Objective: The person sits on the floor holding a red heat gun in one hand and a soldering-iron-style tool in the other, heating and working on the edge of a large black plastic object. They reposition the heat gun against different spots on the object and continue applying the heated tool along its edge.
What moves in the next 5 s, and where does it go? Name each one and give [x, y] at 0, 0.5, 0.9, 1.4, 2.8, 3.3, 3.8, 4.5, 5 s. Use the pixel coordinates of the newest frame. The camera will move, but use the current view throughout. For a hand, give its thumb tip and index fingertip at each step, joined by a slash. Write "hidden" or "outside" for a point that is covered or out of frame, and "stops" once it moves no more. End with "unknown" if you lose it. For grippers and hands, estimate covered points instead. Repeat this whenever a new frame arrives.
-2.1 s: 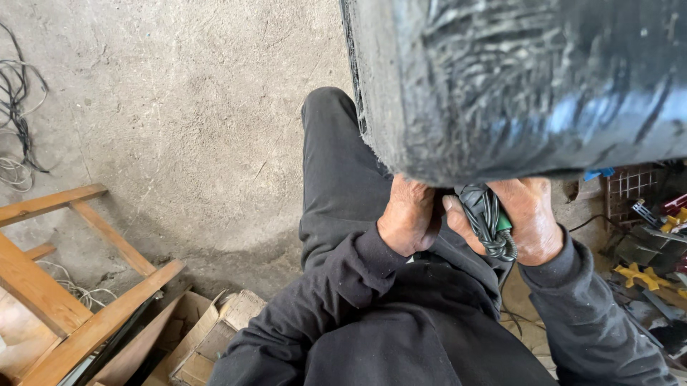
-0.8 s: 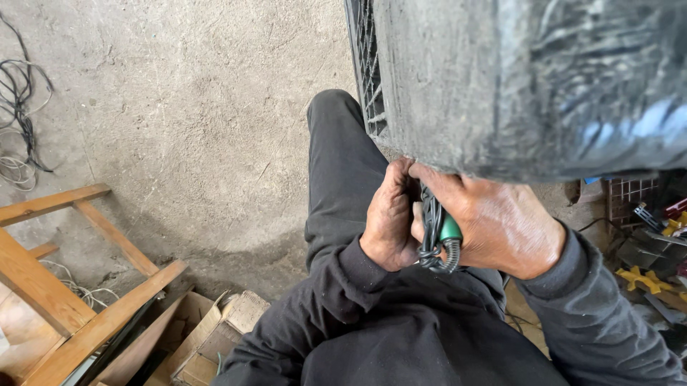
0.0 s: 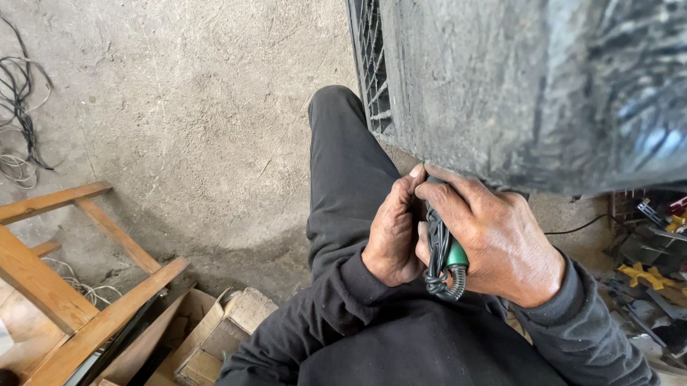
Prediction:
green soldering iron with cord wrapped around handle: [443, 227] [449, 224] [476, 240] [470, 214] [477, 217] [473, 220] [485, 217] [483, 220] [455, 226]
left hand: [413, 169]/[443, 174] [418, 180]/[447, 190] [446, 201]/[470, 209] [438, 163]/[456, 177] [450, 192]/[480, 192] [450, 182]/[469, 183] [453, 178]/[473, 177] [451, 179]/[470, 182] [427, 189]/[451, 196]
right hand: [420, 233]/[422, 186] [424, 243]/[426, 202] [447, 251]/[457, 218] [442, 214]/[456, 178] [469, 257]/[463, 216] [453, 235]/[458, 204] [467, 237]/[466, 202] [463, 239]/[463, 204] [437, 252]/[436, 211]

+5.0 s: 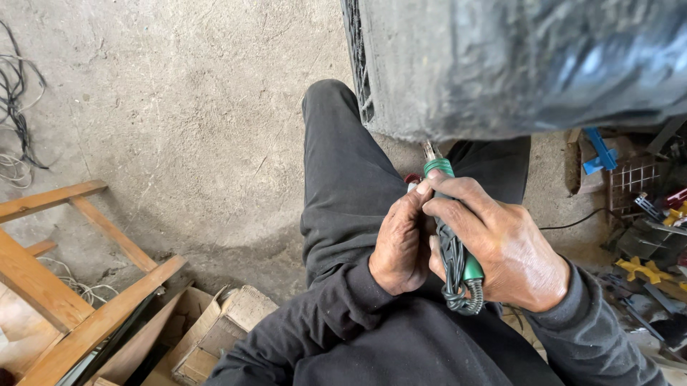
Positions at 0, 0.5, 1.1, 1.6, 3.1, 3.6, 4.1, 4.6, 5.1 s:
green soldering iron with cord wrapped around handle: [450, 220] [449, 217] [449, 221] [457, 226] [472, 201] [442, 197] [420, 190] [441, 206] [451, 208]
left hand: [422, 182]/[446, 189] [422, 186]/[449, 197] [423, 197]/[451, 203] [435, 200]/[458, 197] [445, 183]/[466, 186] [417, 166]/[446, 164] [399, 151]/[436, 157] [411, 154]/[433, 159] [423, 170]/[436, 175]
right hand: [432, 246]/[430, 204] [431, 251]/[429, 210] [435, 261]/[432, 217] [446, 261]/[443, 222] [469, 252]/[462, 206] [434, 236]/[427, 188] [415, 216]/[408, 177] [417, 208]/[430, 164] [431, 206]/[430, 157]

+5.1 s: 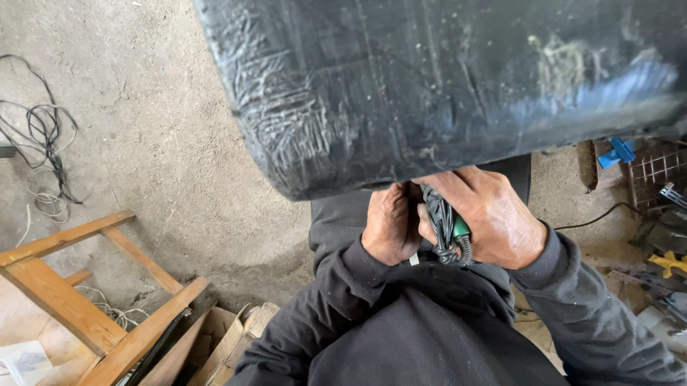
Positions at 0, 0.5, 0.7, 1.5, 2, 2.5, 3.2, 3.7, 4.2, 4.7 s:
green soldering iron with cord wrapped around handle: [444, 217] [452, 241] [451, 231] [426, 228] [406, 243] [411, 245] [417, 252] [433, 251] [402, 232] [378, 231]
left hand: [417, 181]/[430, 185] [409, 189]/[431, 192] [419, 177]/[440, 176] [407, 177]/[427, 182] [389, 186]/[409, 191] [395, 192]/[416, 196] [393, 194]/[422, 199] [408, 217]/[436, 223] [382, 220]/[418, 227] [358, 222]/[393, 242]
right hand: [422, 217]/[415, 171] [426, 243]/[422, 205] [426, 236]/[428, 199] [405, 230]/[405, 188] [386, 239]/[388, 196] [387, 241]/[394, 199] [393, 248]/[397, 207] [415, 277]/[418, 240] [445, 268]/[433, 228] [390, 231]/[375, 230]

